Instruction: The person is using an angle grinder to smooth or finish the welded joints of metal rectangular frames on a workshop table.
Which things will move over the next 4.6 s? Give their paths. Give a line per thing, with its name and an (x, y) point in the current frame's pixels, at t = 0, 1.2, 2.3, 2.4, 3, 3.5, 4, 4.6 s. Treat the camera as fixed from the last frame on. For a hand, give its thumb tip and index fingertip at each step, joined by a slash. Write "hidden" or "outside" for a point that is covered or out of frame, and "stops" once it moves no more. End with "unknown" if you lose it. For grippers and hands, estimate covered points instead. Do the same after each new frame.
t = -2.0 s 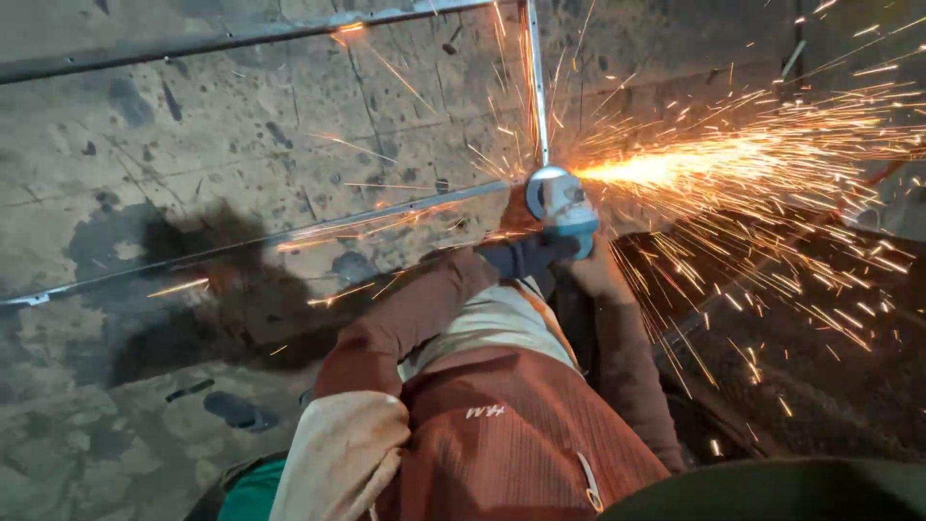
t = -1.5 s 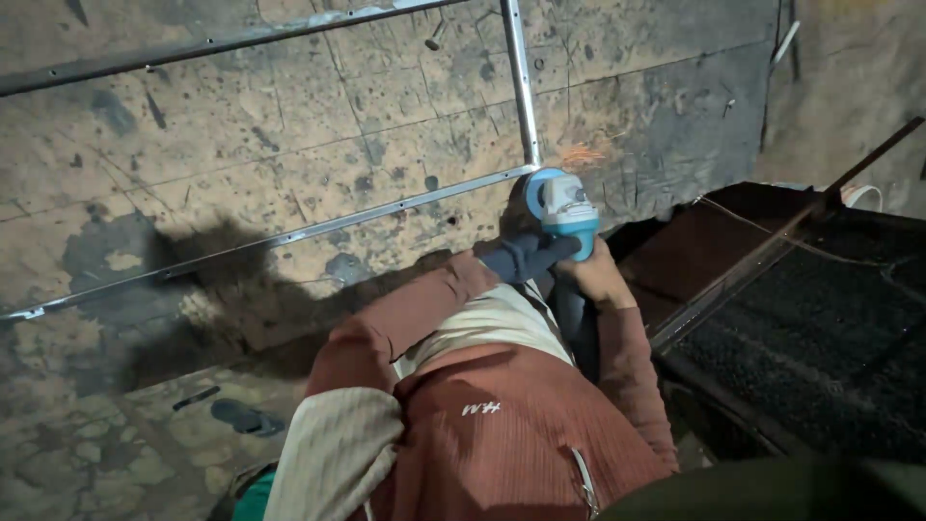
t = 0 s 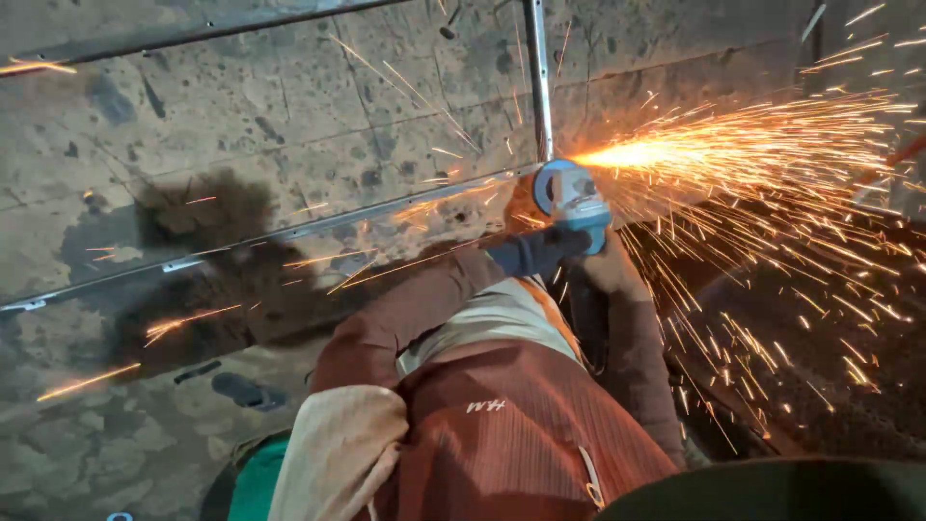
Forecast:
blue and silver angle grinder: (580, 216) (584, 207) (575, 216) (570, 224) (586, 229) (600, 216) (600, 176) (582, 163)
left hand: (583, 240)/(597, 214) (586, 238)/(593, 180) (585, 243)/(584, 194) (580, 247)/(555, 181) (599, 259)/(603, 203) (610, 245)/(605, 235) (615, 203)/(601, 182) (598, 185)/(591, 160)
right hand: (562, 259)/(570, 227) (561, 240)/(576, 204) (558, 255)/(565, 218) (559, 264)/(569, 216) (564, 271)/(572, 239) (589, 254)/(603, 222) (601, 217)/(615, 160) (591, 215)/(610, 154)

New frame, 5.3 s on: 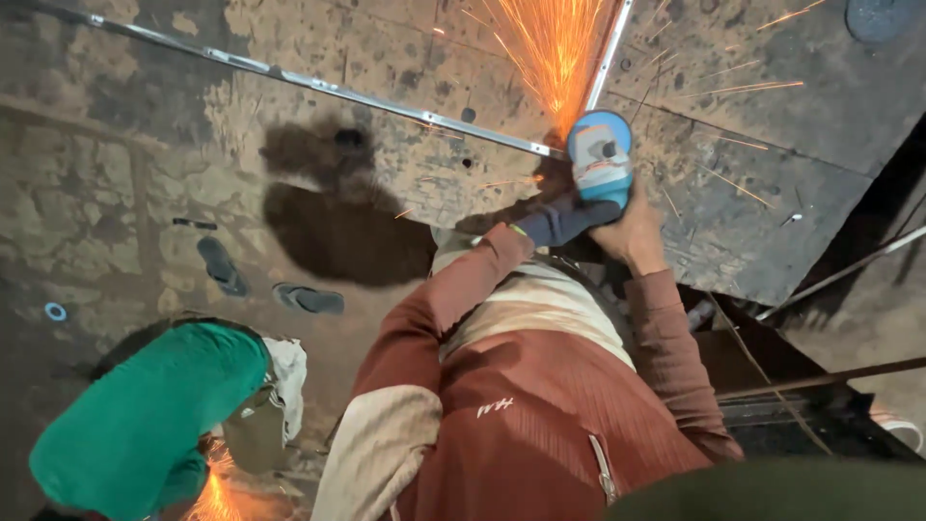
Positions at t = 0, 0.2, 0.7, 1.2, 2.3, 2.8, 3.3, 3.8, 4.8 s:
blue and silver angle grinder: (603, 181) (623, 191) (616, 182) (644, 196) (569, 225) (563, 219) (547, 202) (547, 208) (606, 221)
left hand: (611, 213)/(615, 181) (630, 223)/(628, 188) (627, 216)/(625, 191) (654, 219)/(635, 151) (571, 252)/(575, 248) (561, 253)/(542, 250) (539, 219)/(514, 222) (534, 228)/(534, 234) (603, 249)/(611, 231)
right hand: (585, 223)/(621, 178) (599, 222)/(636, 175) (592, 219)/(620, 175) (619, 226)/(649, 199) (552, 262)/(573, 240) (541, 246)/(567, 220) (509, 221)/(534, 209) (512, 229)/(536, 214) (579, 248)/(596, 236)

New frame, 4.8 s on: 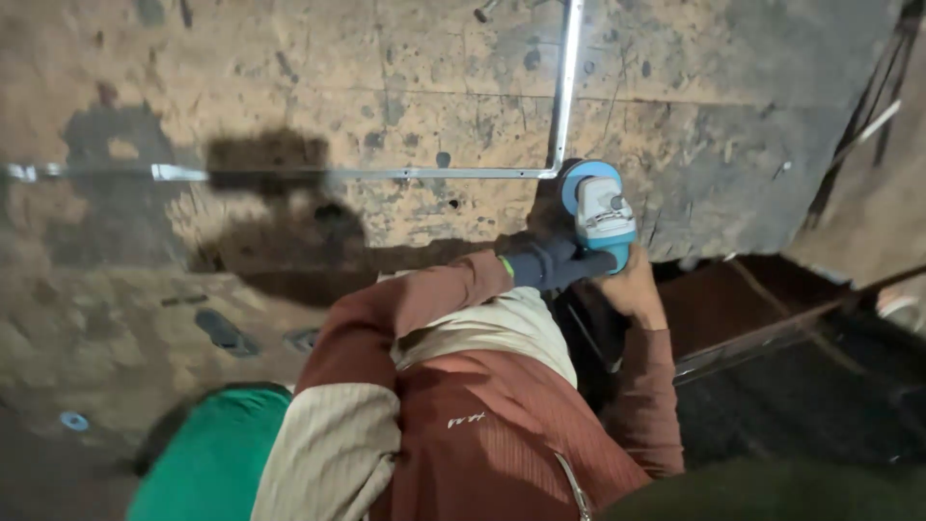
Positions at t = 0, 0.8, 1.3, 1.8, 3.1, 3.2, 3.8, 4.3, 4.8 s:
blue and silver angle grinder: (606, 234) (626, 172) (621, 180) (628, 183) (611, 217) (612, 213) (645, 196) (635, 187) (615, 184)
left hand: (611, 266)/(613, 241) (654, 201)/(627, 167) (653, 207)/(639, 173) (661, 210)/(642, 177) (633, 244)/(617, 207) (637, 242)/(628, 210) (668, 228)/(659, 193) (658, 212)/(648, 180) (643, 217)/(628, 178)
right hand: (587, 269)/(599, 249) (625, 224)/(622, 174) (634, 225)/(628, 168) (640, 224)/(627, 160) (608, 258)/(607, 195) (615, 257)/(612, 192) (654, 238)/(663, 183) (633, 235)/(630, 170) (621, 229)/(616, 170)

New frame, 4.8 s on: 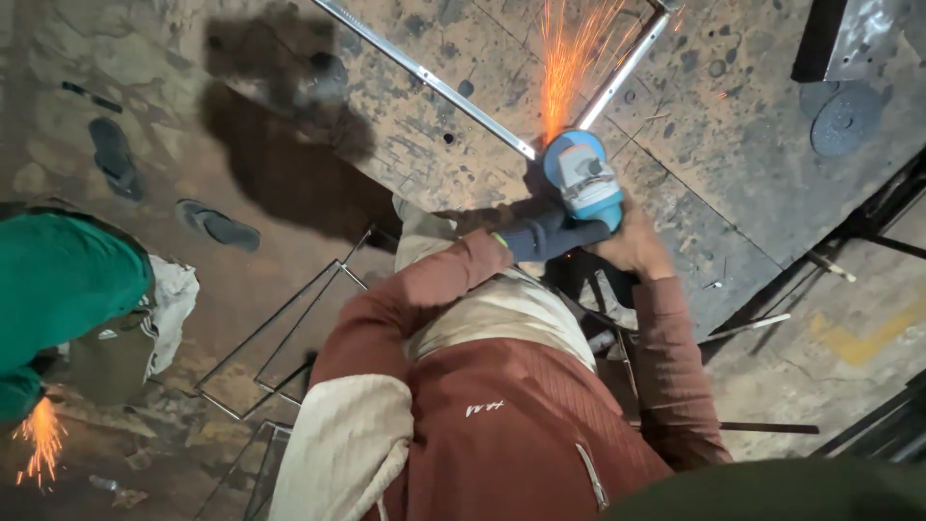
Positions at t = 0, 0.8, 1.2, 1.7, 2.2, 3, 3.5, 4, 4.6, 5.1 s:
blue and silver angle grinder: (593, 197) (650, 274) (639, 285) (643, 198) (679, 91) (709, 53) (707, 42) stops
left hand: (602, 235)/(606, 199) (522, 207)/(561, 165) (520, 193)/(558, 154) (588, 191)/(592, 170) (649, 123)/(666, 122) (706, 79)/(702, 88) (695, 77)/(700, 70) (698, 78)/(706, 73) (700, 72)/(710, 59) (697, 76)/(709, 63)
right hand: (576, 238)/(599, 187) (613, 287)/(634, 274) (602, 292)/(627, 281) (608, 213)/(638, 197) (647, 109)/(684, 89) (671, 70)/(709, 56) (680, 49)/(724, 28) (675, 50)/(724, 28) (669, 51)/(744, 16) (664, 60)/(736, 26)

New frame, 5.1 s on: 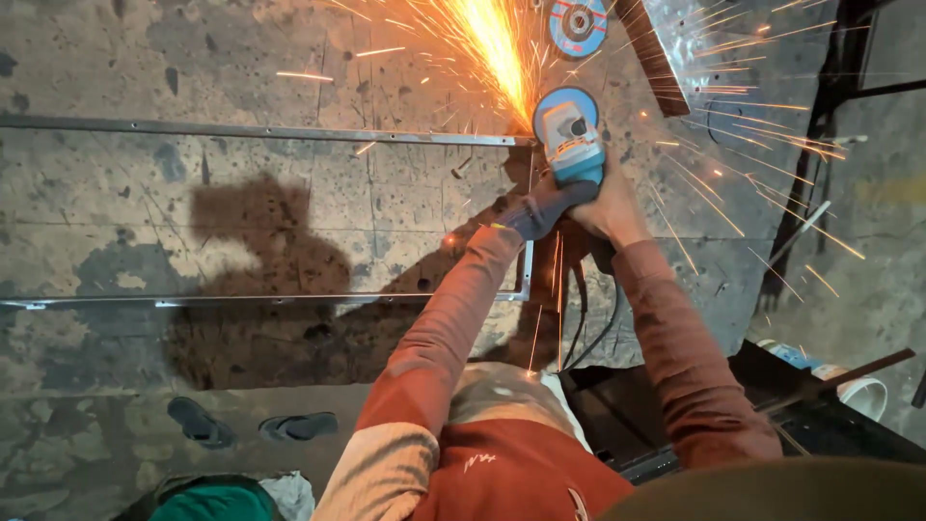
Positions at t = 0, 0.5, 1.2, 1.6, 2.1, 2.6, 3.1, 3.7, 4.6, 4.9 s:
blue and silver angle grinder: (577, 162) (575, 166) (573, 164) (572, 168) (568, 166) (569, 174) (603, 218) (560, 213) (556, 202) (550, 209)
left hand: (593, 189)/(596, 163) (590, 192)/(590, 169) (588, 192)/(592, 167) (588, 192)/(590, 165) (583, 192)/(584, 161) (592, 202)/(596, 176) (606, 234)/(605, 219) (569, 227)/(561, 185) (567, 216)/(577, 207) (557, 215)/(527, 158)
right hand: (559, 201)/(597, 143) (558, 201)/(595, 148) (555, 208)/(599, 151) (557, 207)/(590, 151) (553, 201)/(593, 155) (555, 209)/(600, 155) (583, 246)/(606, 208) (544, 238)/(563, 209) (537, 227)/(542, 205) (542, 231)/(545, 214)

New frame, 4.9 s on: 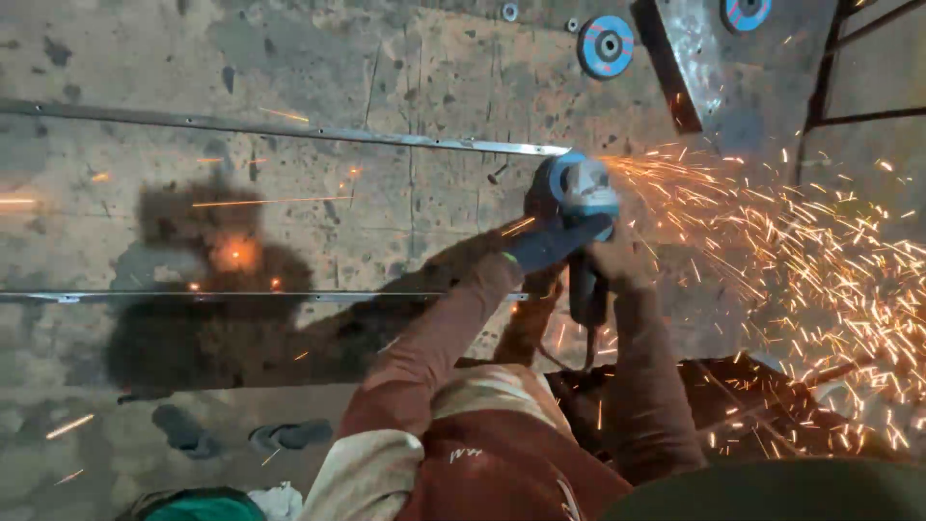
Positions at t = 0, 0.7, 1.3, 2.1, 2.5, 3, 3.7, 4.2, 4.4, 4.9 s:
blue and silver angle grinder: (589, 214) (585, 212) (586, 213) (591, 205) (590, 193) (587, 207) (593, 220) (598, 298) (581, 295) (572, 198)
left hand: (604, 219)/(575, 166) (604, 206)/(593, 168) (596, 201)/(600, 179) (602, 216)/(609, 193) (601, 201)/(599, 174) (595, 198)/(593, 162) (604, 230)/(615, 218) (607, 310)/(617, 289) (596, 311)/(599, 266) (578, 208)/(579, 159)
right hand: (577, 235)/(576, 220) (574, 239)/(580, 214) (574, 238)/(576, 216) (580, 233)/(586, 214) (580, 225)/(580, 208) (576, 226)/(573, 208) (583, 243)/(588, 224) (581, 327)/(591, 301) (565, 315)/(577, 287) (555, 218)/(568, 200)

